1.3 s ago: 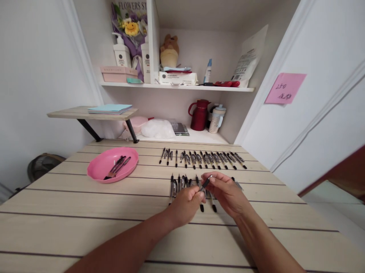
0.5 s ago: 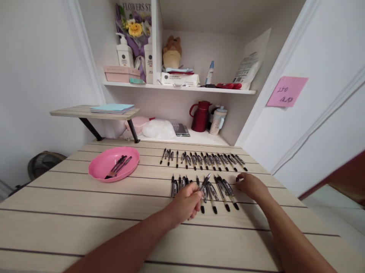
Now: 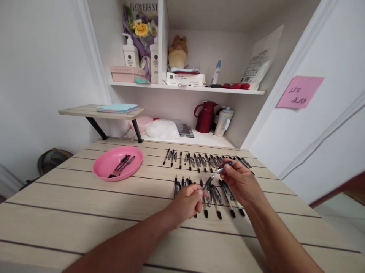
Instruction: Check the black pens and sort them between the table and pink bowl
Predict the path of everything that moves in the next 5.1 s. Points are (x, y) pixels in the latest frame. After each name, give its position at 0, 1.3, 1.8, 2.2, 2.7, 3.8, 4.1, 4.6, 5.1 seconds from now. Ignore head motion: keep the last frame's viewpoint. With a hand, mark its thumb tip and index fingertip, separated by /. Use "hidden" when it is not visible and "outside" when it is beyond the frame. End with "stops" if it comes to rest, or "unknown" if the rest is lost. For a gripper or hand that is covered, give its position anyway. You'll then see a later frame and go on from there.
black pen: (206, 185) (198, 153) (138, 148) (125, 159) hidden hidden hidden hidden hidden
black pen: (237, 202) (237, 202) (237, 202) (237, 202) (237, 202) hidden hidden (221, 176) (206, 176)
clear pen cap with black clip: (226, 165) (206, 145) (142, 144) (129, 157) hidden hidden hidden hidden hidden
left hand: (203, 191)/(208, 198) (197, 158)/(202, 160) (138, 154)/(138, 156) (131, 160)/(127, 162) (197, 176)/(196, 175) (237, 206)/(237, 192) (234, 202)/(232, 187) (220, 181)/(220, 181) (202, 181)/(202, 185)
right hand: (225, 167)/(224, 162) (205, 146)/(204, 144) (223, 142)/(219, 144) (230, 160)/(230, 163) (233, 187)/(233, 186) (233, 181)/(235, 182) (241, 180)/(242, 186) (242, 192)/(244, 194) (230, 165)/(227, 161)

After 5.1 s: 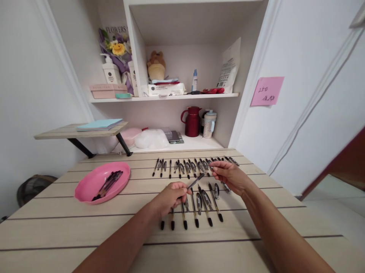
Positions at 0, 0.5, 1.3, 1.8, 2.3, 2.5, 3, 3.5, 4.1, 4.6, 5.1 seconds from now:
black pen: (192, 184) (195, 185) (195, 183) (197, 183) (197, 183) (196, 184) (197, 185) (197, 184) (195, 181) (199, 183) (200, 182)
clear pen cap with black clip: (226, 187) (226, 187) hidden hidden hidden hidden hidden hidden (224, 182) (217, 167) (211, 171)
right hand: (213, 169)/(211, 166) (209, 175)/(207, 172) (208, 174)/(207, 176) (209, 173)/(208, 173) (208, 174)/(207, 170) (208, 174)/(207, 173) (208, 174)/(208, 174) (208, 175)/(206, 172) (225, 184)/(225, 181) (217, 167)/(219, 166) (211, 172)/(210, 170)

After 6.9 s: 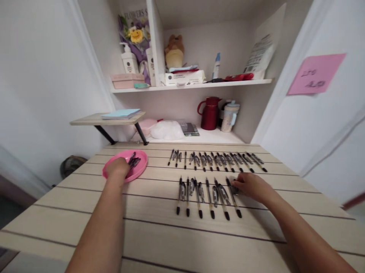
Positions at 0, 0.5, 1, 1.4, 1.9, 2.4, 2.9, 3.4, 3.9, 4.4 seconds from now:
black pen: (234, 198) (234, 198) (234, 198) (235, 205) (232, 192) (229, 179) (226, 166) (227, 170) (227, 171) (224, 172)
right hand: (233, 182)/(239, 189) (234, 181)/(240, 188) (236, 182)/(237, 182) (241, 180)/(240, 180) (243, 172)/(243, 177) (231, 170)/(233, 176) (232, 164)/(233, 167) (240, 160)/(239, 163) (238, 162)/(237, 164) (234, 164)/(235, 170)

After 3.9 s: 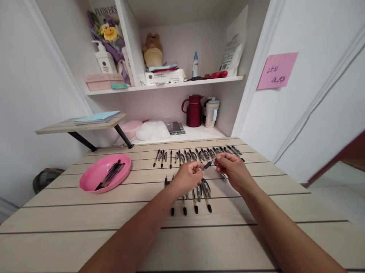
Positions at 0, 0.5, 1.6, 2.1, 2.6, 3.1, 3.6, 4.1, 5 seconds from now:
black pen: (206, 167) (203, 168) (205, 168) (205, 170) (204, 170) (203, 170) (197, 170) (206, 172) (202, 170)
clear pen cap with black clip: (224, 177) (224, 177) hidden hidden hidden hidden (221, 166) (219, 155) (210, 162)
left hand: (203, 173)/(206, 169) (203, 172)/(205, 166) (205, 173)/(207, 167) (206, 175)/(207, 168) (205, 175)/(207, 168) (203, 175)/(205, 168) (201, 172)/(206, 174) (205, 177)/(211, 181) (201, 177)/(207, 178)
right hand: (217, 157)/(217, 159) (213, 160)/(215, 165) (214, 160)/(210, 157) (213, 162)/(212, 161) (213, 162)/(211, 160) (213, 161)/(211, 160) (219, 169)/(219, 167) (223, 154)/(223, 150) (208, 163)/(207, 159)

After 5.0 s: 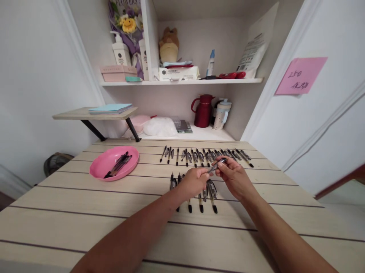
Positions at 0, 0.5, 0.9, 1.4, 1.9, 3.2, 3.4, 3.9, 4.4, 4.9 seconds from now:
black pen: (212, 169) (143, 144) hidden hidden hidden hidden hidden hidden hidden hidden
black pen: (212, 198) (212, 198) (212, 198) (212, 198) hidden (209, 175) stops
clear pen cap with black clip: (221, 162) (149, 137) hidden hidden hidden hidden hidden hidden hidden hidden
left hand: (210, 176)/(215, 178) (144, 152)/(145, 153) unknown
right hand: (219, 163)/(217, 159) (219, 165)/(218, 168) (217, 167)/(217, 170) (211, 180)/(216, 184) (217, 185)/(215, 182) (231, 158)/(230, 157) (231, 159)/(230, 157) (225, 163)/(222, 160) (224, 163)/(222, 166) (225, 164)/(221, 161)

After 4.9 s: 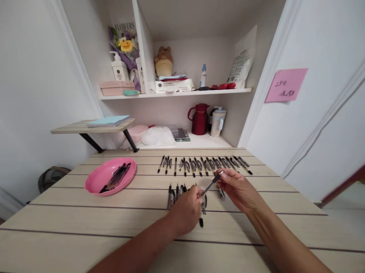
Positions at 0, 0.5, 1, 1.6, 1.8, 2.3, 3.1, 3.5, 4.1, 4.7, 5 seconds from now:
black pen: (209, 187) (209, 187) (208, 188) (209, 189) (205, 184) (206, 189) (206, 190) (202, 188) (201, 186) (129, 160) (115, 174)
clear pen cap with black clip: (221, 193) (221, 193) (221, 193) (221, 193) (221, 193) (225, 170) (213, 179) (211, 180) (210, 179) (133, 153) (119, 168)
left hand: (201, 200)/(205, 202) (202, 201)/(206, 203) (202, 202)/(205, 204) (203, 203)/(206, 204) (199, 200)/(202, 199) (198, 202)/(201, 203) (199, 201)/(202, 204) (195, 199)/(197, 198) (193, 195)/(197, 198) (125, 171)/(125, 175) (111, 182)/(109, 184)
right hand: (222, 174)/(218, 171) (222, 174)/(217, 172) (220, 177)/(220, 176) (219, 176)/(216, 175) (218, 174)/(214, 173) (228, 169)/(226, 166) (216, 177)/(215, 172) (214, 177)/(213, 175) (217, 177)/(214, 174) (214, 178)/(212, 177) (202, 194)/(203, 191)

